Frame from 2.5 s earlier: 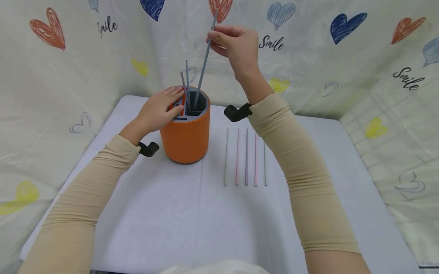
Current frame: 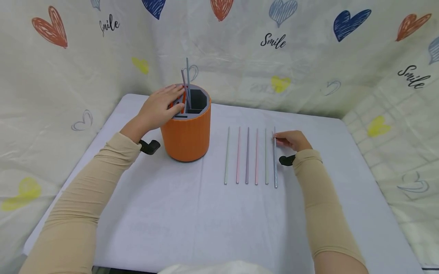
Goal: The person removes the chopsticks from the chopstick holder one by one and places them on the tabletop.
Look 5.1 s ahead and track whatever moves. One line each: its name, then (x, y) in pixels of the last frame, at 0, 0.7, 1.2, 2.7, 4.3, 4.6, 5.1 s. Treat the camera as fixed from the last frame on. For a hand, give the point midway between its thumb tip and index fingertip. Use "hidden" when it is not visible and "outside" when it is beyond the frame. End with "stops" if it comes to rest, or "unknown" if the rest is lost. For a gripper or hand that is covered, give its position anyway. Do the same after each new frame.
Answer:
purple chopstick: (187, 91) (187, 91) (187, 91) (194, 71) (298, 139) (293, 149) (288, 155)
right hand: (281, 137) (273, 117) (242, 90) (197, 54) (304, 113) (298, 125) (292, 134)

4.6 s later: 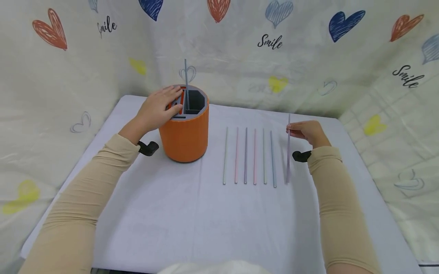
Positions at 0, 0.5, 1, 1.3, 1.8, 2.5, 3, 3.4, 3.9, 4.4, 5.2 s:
purple chopstick: (288, 148) (284, 154) (282, 157) (275, 147) stops
blue chopstick: (187, 84) (187, 84) (187, 84) (187, 84) (187, 84) (186, 85) (190, 74) (215, 51) (239, 88) (216, 139) hidden
right hand: (294, 125) (289, 133) (290, 134) (277, 110) (227, 82) (190, 74) (194, 58) (236, 5) (252, 61) (224, 115) unknown

